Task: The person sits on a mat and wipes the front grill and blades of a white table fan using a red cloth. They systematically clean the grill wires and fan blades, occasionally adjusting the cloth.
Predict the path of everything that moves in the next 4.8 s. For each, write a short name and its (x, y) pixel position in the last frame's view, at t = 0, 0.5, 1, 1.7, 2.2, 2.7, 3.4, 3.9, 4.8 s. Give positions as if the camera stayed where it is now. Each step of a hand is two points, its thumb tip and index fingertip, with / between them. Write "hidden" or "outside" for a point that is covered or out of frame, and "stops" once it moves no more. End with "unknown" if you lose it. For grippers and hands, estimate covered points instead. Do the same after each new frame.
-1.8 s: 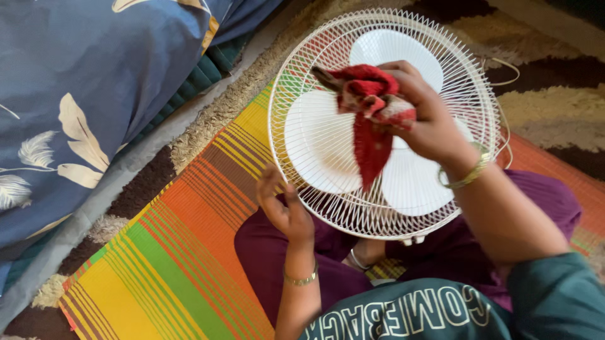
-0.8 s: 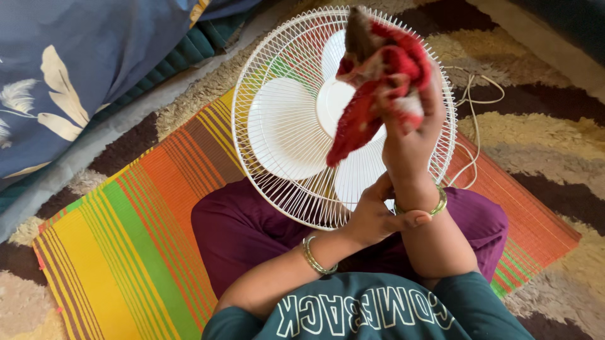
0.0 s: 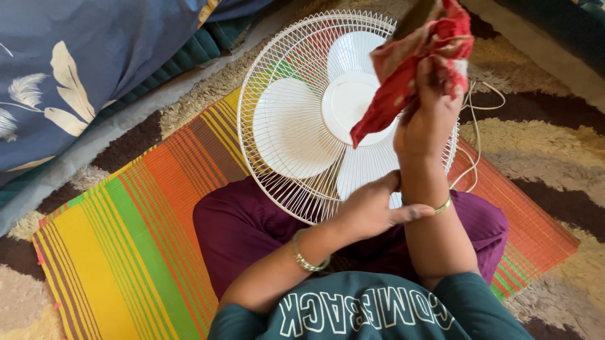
red patterned cloth: (416, 61) (410, 62) (368, 83) (309, 99) (292, 111) (314, 132) (283, 148) (364, 85) (384, 146)
white table fan: (350, 115) (350, 115) (350, 115) (350, 115) (350, 115) (350, 115) (350, 115) (350, 115) (369, 113)
left hand: (432, 214)/(412, 178) (413, 302)/(424, 275) (348, 132)/(316, 97) (288, 111)/(290, 105) (279, 105)/(265, 89) (270, 114)/(275, 113) (226, 114)/(253, 100) (348, 149)/(342, 138) (248, 118)/(242, 101)
right hand: (425, 68)/(434, 56) (422, 63)/(434, 43) (391, 72)/(386, 52) (383, 68)/(351, 79) (312, 162)/(314, 137) (370, 90)/(374, 84) (316, 167)/(322, 154) (336, 104)/(346, 65) (345, 148)/(338, 129)

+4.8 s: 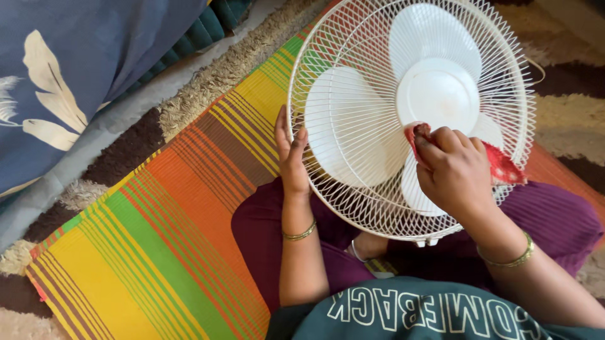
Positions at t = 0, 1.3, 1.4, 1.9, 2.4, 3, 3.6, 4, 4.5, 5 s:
red patterned cloth: (477, 156) (437, 164) (434, 165) (415, 173) (418, 166) (459, 155) (470, 151) (423, 166) (414, 173) (435, 167)
white table fan: (416, 111) (417, 108) (418, 109) (424, 105) (426, 104) (425, 109) stops
left hand: (301, 130)/(284, 109) (295, 136)/(293, 116) (295, 136)/(294, 116) (295, 135)/(299, 112) (302, 133)/(300, 116) (304, 137)/(298, 119) (302, 141)/(299, 122) (295, 140)/(306, 118) (294, 140)/(305, 118) (311, 145)/(298, 121)
right hand: (422, 158)/(415, 138) (368, 187)/(368, 181) (368, 192)/(365, 187) (350, 206)/(345, 198) (339, 186)/(334, 176) (385, 157)/(388, 147) (396, 136)/(402, 135) (343, 172)/(345, 164) (334, 183)/(327, 171) (360, 164)/(355, 145)

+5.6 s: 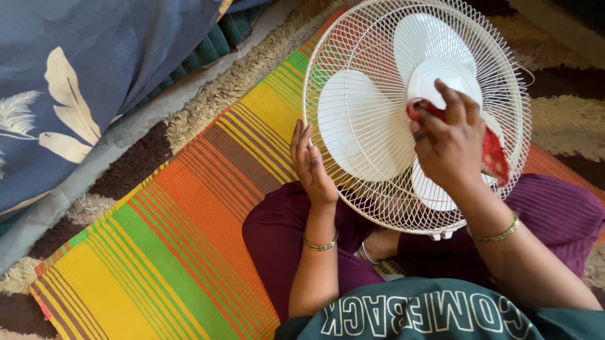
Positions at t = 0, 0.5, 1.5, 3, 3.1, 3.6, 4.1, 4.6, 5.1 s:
red patterned cloth: (482, 144) (430, 139) (407, 135) (453, 143) (444, 142) (376, 133) (386, 136) (424, 132) (408, 138)
white table fan: (421, 111) (420, 107) (422, 106) (418, 121) (417, 120) (417, 116) (424, 119) (421, 120) (424, 127)
left hand: (311, 149)/(311, 125) (294, 160)/(299, 131) (312, 148)/(306, 124) (304, 162)/(293, 140) (302, 163)/(290, 141) (302, 169)/(291, 147) (307, 169)/(299, 147) (303, 166)/(299, 146) (322, 161)/(320, 141)
right hand: (415, 127)/(418, 116) (347, 158)/(341, 137) (320, 148)/(316, 126) (383, 130)/(386, 113) (370, 132)/(370, 115) (302, 151)/(293, 128) (314, 145)/(308, 124) (353, 136)/(349, 120) (409, 112)/(400, 108)

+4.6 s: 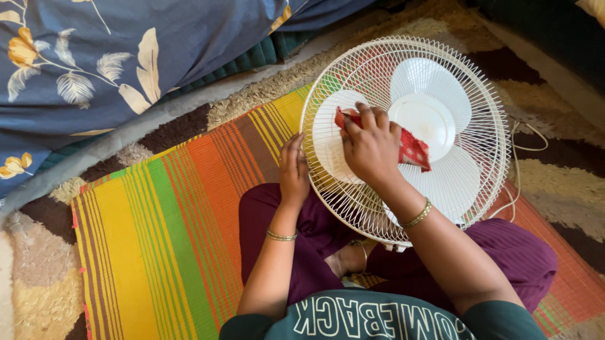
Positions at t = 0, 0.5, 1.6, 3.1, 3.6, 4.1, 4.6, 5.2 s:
red patterned cloth: (405, 144) (391, 146) (354, 171) (332, 170) (314, 164) (307, 172) (315, 164) (277, 149)
left hand: (302, 151)/(303, 135) (312, 144)/(315, 128) (357, 157)/(352, 134) (314, 129)/(310, 107) (305, 113)/(294, 101) (316, 115)/(315, 98) (385, 138)/(380, 115) (334, 102)/(305, 88)
right hand: (345, 134)/(346, 121) (393, 123)/(389, 121) (356, 170)/(356, 164) (391, 120)/(408, 96) stops

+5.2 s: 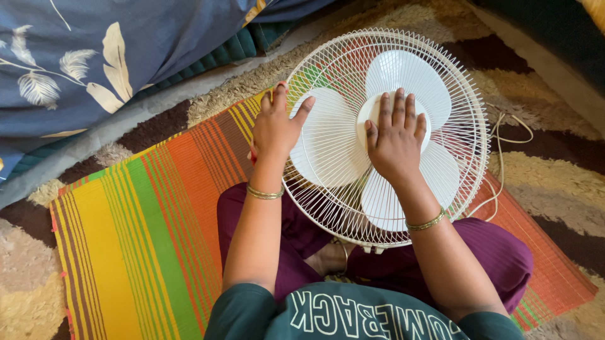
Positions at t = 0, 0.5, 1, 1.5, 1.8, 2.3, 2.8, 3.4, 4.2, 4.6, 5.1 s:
red patterned cloth: (255, 151) (256, 147) (284, 125) (252, 129) (285, 79) (274, 105) (264, 131) (279, 139) (289, 190) (311, 175) (300, 195)
white table fan: (386, 134) (384, 134) (382, 133) (384, 132) (385, 133) (379, 137) (373, 134) (376, 131) (388, 130) stops
left hand: (311, 100)/(283, 85) (310, 106)/(302, 90) (362, 127)/(360, 107) (313, 84)/(291, 63) (309, 91)/(285, 74) (294, 107)/(275, 89) (284, 146)/(267, 128) (305, 157)/(280, 135) (355, 180)/(337, 153) (401, 167)/(380, 127) (377, 187)/(354, 156)
right hand: (371, 121)/(388, 95) (372, 121)/(388, 95) (371, 123)/(388, 95) (370, 123)/(387, 96) (370, 125)/(386, 95) (346, 137)/(368, 98) (352, 158)/(352, 107) (370, 141)/(365, 98) (388, 115)/(399, 81) (392, 117)/(405, 85) (390, 121)/(404, 89)

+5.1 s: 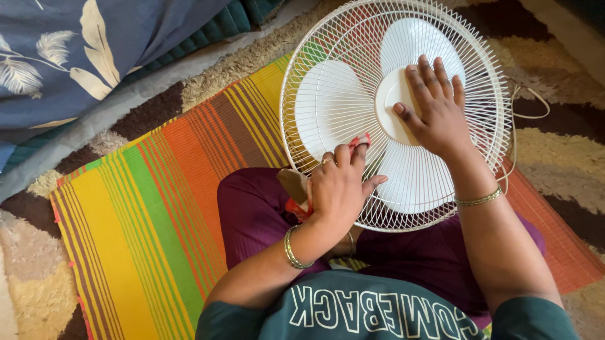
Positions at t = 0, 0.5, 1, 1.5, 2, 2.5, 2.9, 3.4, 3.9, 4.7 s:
red patterned cloth: (301, 189) (286, 203) (275, 207) (291, 226) (313, 202) (297, 202) (331, 169) (305, 184) (269, 197) (297, 172)
left hand: (383, 178)/(357, 145) (362, 191)/(339, 160) (347, 197)/(328, 168) (310, 169)/(306, 163) (337, 188)/(308, 165) (362, 170)/(347, 155) (389, 149)/(380, 150) (379, 164)/(359, 136) (342, 189)/(323, 157) (327, 188)/(312, 164)
right hand: (397, 105)/(412, 67) (376, 128)/(380, 89) (379, 126)/(384, 89) (379, 124)/(384, 88) (380, 121)/(384, 84) (397, 113)/(393, 76) (413, 112)/(397, 75) (400, 112)/(390, 80) (399, 115)/(391, 80) (379, 121)/(389, 84)

